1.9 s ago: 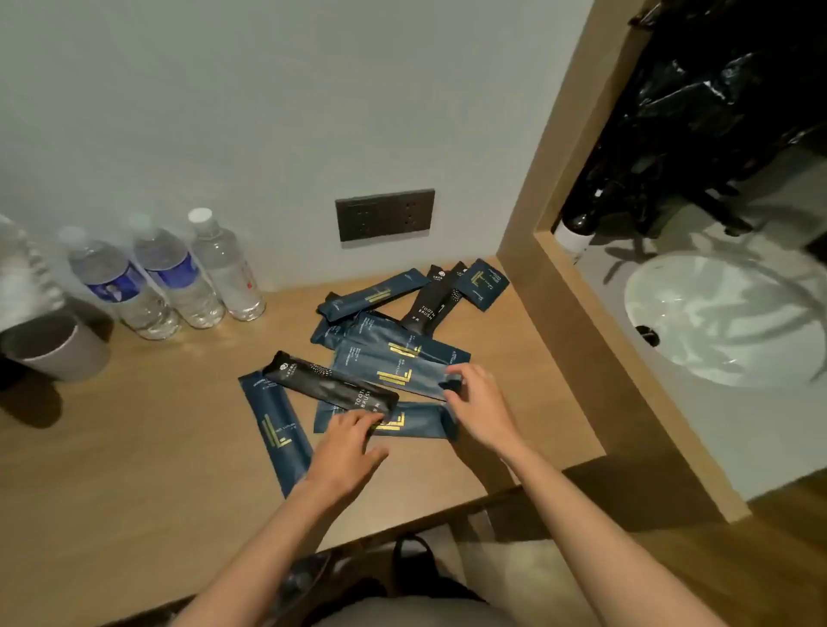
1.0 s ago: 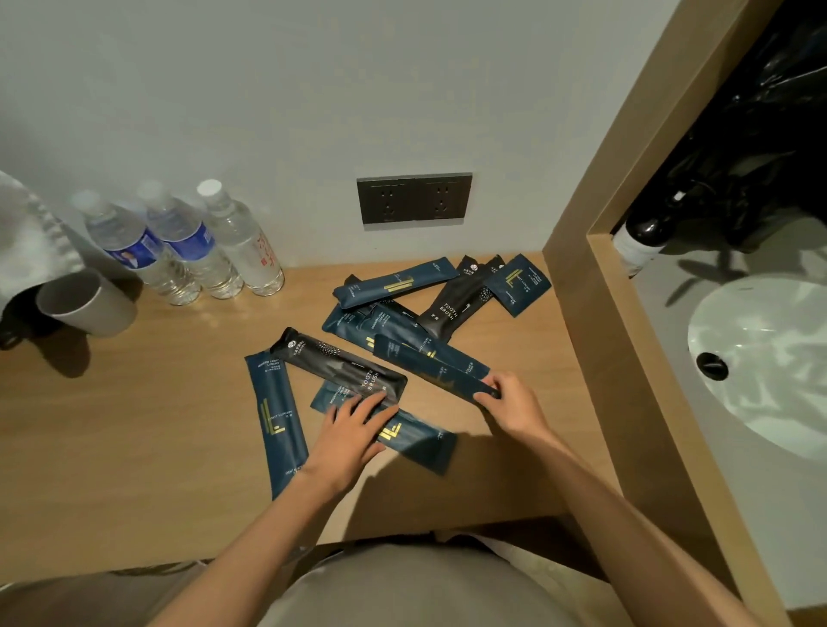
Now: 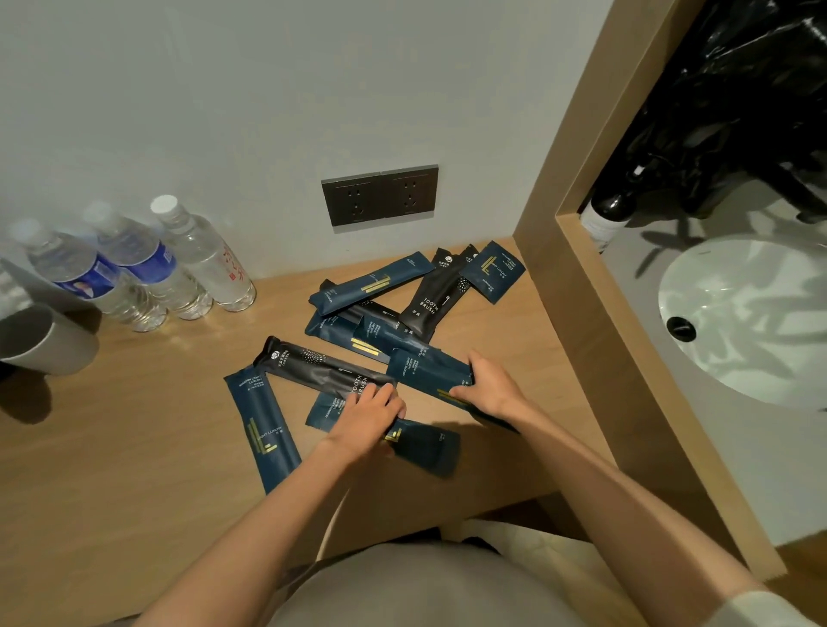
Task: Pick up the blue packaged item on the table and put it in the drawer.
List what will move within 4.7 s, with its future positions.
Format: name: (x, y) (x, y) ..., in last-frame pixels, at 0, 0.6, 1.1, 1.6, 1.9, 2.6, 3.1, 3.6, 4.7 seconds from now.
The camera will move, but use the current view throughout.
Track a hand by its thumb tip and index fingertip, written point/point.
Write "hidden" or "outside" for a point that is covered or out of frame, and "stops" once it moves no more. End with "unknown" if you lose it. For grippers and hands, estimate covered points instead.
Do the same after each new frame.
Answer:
blue packet with gold logo: (384, 432) (398, 418) (590, 452) outside outside outside outside outside outside
blue packet with gold logo: (442, 380) (536, 396) (799, 539) outside outside outside outside outside outside
blue packet with gold logo: (476, 407) (518, 300) outside outside outside outside outside outside outside
left hand: (388, 434)/(401, 404) (417, 429)/(424, 405) (620, 440)/(633, 397) outside outside outside outside outside outside
right hand: (450, 391)/(462, 372) (528, 391)/(550, 377) (775, 516)/(813, 508) outside outside outside outside outside outside

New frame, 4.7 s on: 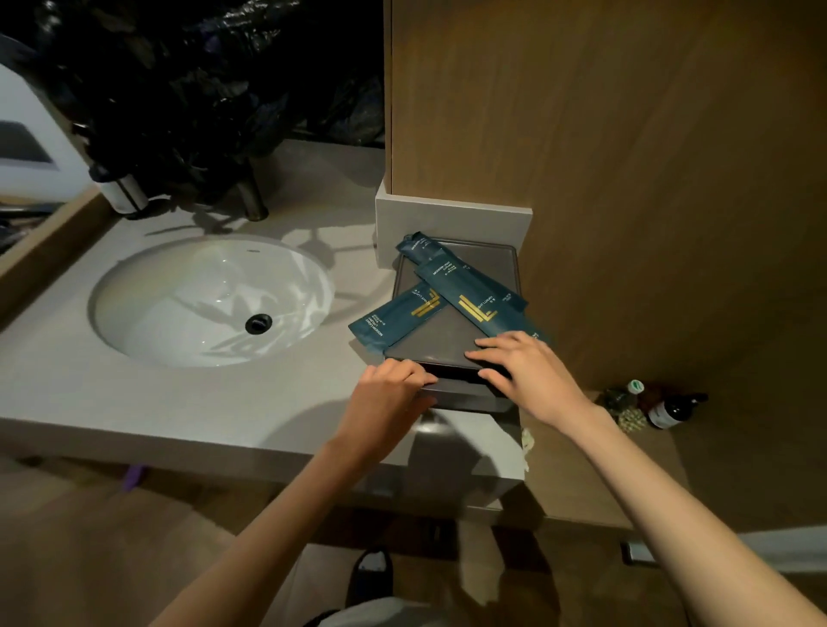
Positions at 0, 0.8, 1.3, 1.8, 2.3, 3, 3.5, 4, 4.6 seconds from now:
blue packet with gold logo: (406, 313) (406, 313) (406, 313) (406, 313) (416, 306) (391, 326) (363, 349) (357, 381) (352, 371)
blue packet with gold logo: (476, 300) (476, 300) (476, 300) (476, 300) (472, 297) (481, 321) (488, 347) (504, 524) (427, 452)
dark gray box drawer: (448, 389) (453, 434) (451, 456) stops
left hand: (430, 398)/(433, 380) (423, 455)/(432, 432) (414, 504)/(425, 475) (394, 402)/(398, 372) (415, 328)/(400, 289) (381, 337)/(371, 308) (340, 373)/(335, 342) (335, 425)/(345, 396) (332, 411)/(341, 382)
right hand: (478, 369)/(464, 347) (484, 370)/(464, 353) (484, 369)/(463, 353) (487, 344)/(475, 321) (483, 323)/(499, 291) (495, 325)/(494, 313) (497, 339)/(500, 331) (506, 476)/(489, 462) (438, 425)/(436, 415)

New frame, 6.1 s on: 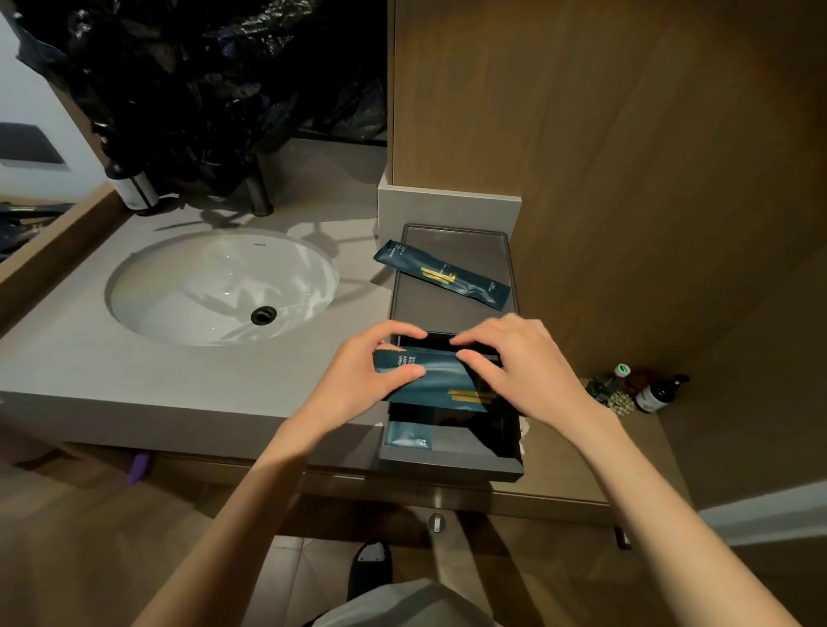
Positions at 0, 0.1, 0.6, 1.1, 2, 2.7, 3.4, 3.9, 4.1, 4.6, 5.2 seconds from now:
blue packet with gold logo: (446, 381) (454, 384) (495, 440) (451, 400) (426, 399) stops
blue packet with gold logo: (410, 430) (410, 430) (410, 430) (406, 391) (399, 385) (402, 384) stops
blue packet with gold logo: (442, 274) (442, 274) (442, 274) (442, 274) (442, 274) (442, 274) (434, 272) (434, 274) (432, 262) (452, 331) (479, 421)
left hand: (422, 368)/(426, 334) (428, 358)/(431, 324) (407, 383)/(388, 355) (404, 398)/(393, 364) (401, 401)/(393, 368) (404, 400)/(395, 365) (377, 266)/(366, 264) (392, 253)/(385, 255) (389, 229)/(387, 221) (413, 251)/(414, 239) (413, 386)/(389, 343)
right hand: (460, 349)/(450, 335) (463, 364)/(456, 363) (490, 404)/(485, 417) (469, 374)/(461, 369) (443, 402)/(443, 366) (417, 434)/(411, 376) (463, 290)/(462, 268) (447, 289)/(445, 261) (439, 280)/(443, 240) (455, 314)/(451, 283) (492, 412)/(482, 384)

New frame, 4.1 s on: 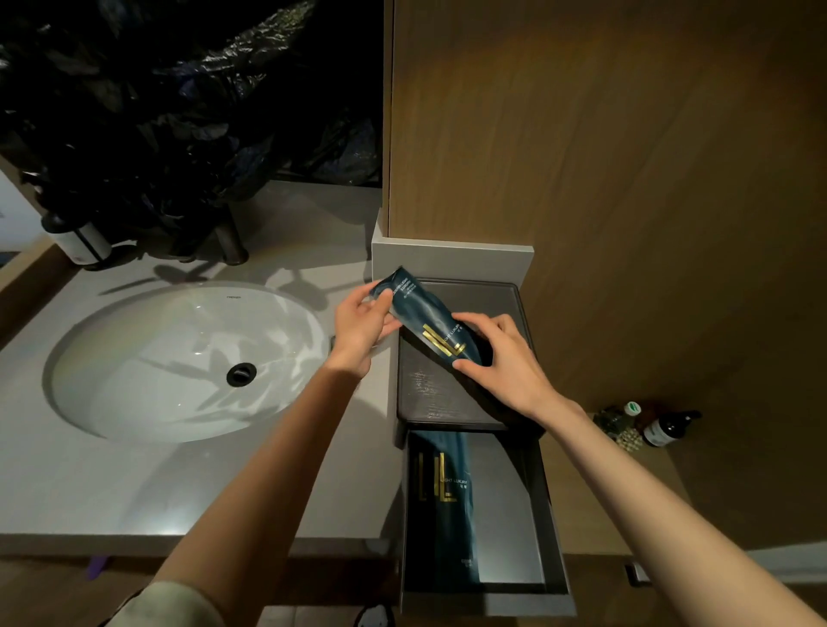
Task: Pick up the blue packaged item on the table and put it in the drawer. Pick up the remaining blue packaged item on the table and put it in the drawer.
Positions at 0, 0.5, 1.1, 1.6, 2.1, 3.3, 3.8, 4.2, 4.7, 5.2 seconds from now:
blue packet with gold logo: (441, 331) (486, 453) (527, 565) (486, 509) (484, 513) (485, 502) (499, 546) (421, 595) outside hidden
left hand: (389, 296)/(386, 284) (428, 344)/(427, 325) (433, 499)/(398, 441) (440, 518)/(405, 438) (432, 516)/(401, 434) (450, 504)/(427, 447) (445, 505)/(424, 448) (282, 586)/(286, 541) outside outside
right hand: (453, 359)/(454, 311) (490, 434)/(483, 392) (535, 539)/(517, 496) (505, 476)/(492, 441) (477, 504)/(475, 441) (467, 538)/(464, 455) (483, 528)/(472, 460) (420, 567)/(406, 519) outside/(16, 585) outside

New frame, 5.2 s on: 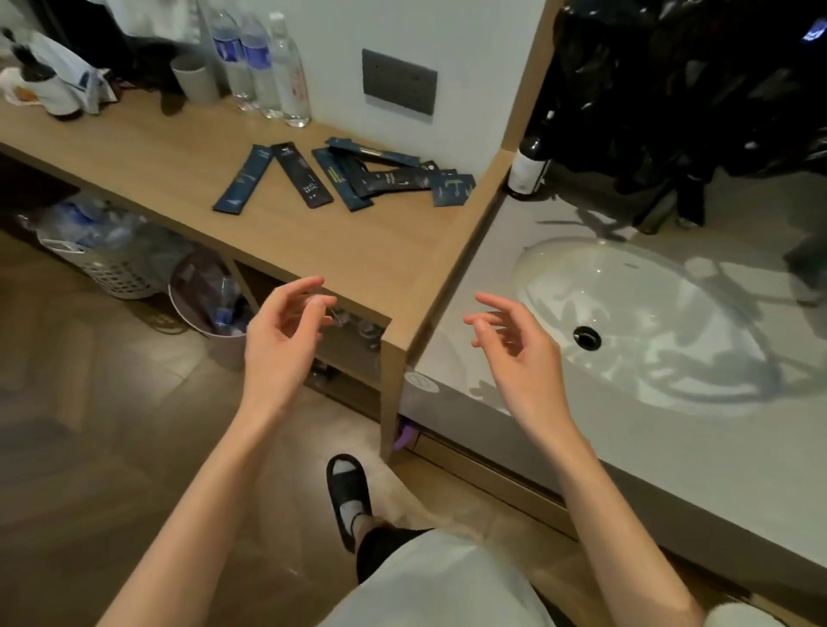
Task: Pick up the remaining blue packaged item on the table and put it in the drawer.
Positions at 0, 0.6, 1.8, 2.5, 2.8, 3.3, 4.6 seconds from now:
blue packet with gold logo: (243, 178) (243, 178) (250, 190) (240, 174) (262, 155) (280, 134) (253, 113)
blue packet with gold logo: (340, 177) (340, 177) (327, 181) (328, 193) (313, 161) (294, 128) (269, 106)
blue packet with gold logo: (372, 153) (372, 153) (372, 153) (372, 153) (372, 153) (372, 153) (351, 109)
left hand: (325, 296)/(324, 274) (252, 163)/(250, 157) (263, 187)/(248, 156) (251, 167)/(255, 161) (269, 143)/(281, 140) (304, 112)/(305, 114) (279, 89)/(281, 92)
right hand: (479, 318)/(475, 295) (355, 164)/(357, 153) (332, 201)/(346, 191) (335, 200)/(338, 204) (320, 169)/(318, 174) (301, 144)/(298, 141) (365, 124)/(362, 104)

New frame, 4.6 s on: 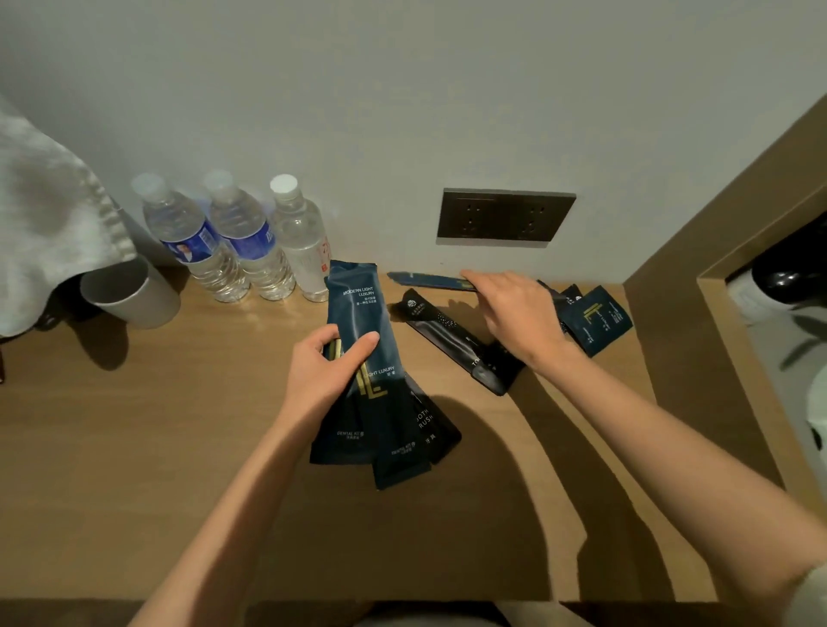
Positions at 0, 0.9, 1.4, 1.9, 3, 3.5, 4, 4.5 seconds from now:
blue packet with gold logo: (342, 388) outside hidden hidden outside outside outside outside
blue packet with gold logo: (375, 372) outside hidden hidden outside outside outside outside
blue packet with gold logo: (452, 282) outside hidden hidden outside outside outside outside
left hand: (374, 333)/(372, 330) outside unknown
right hand: (487, 302)/(468, 271) outside unknown

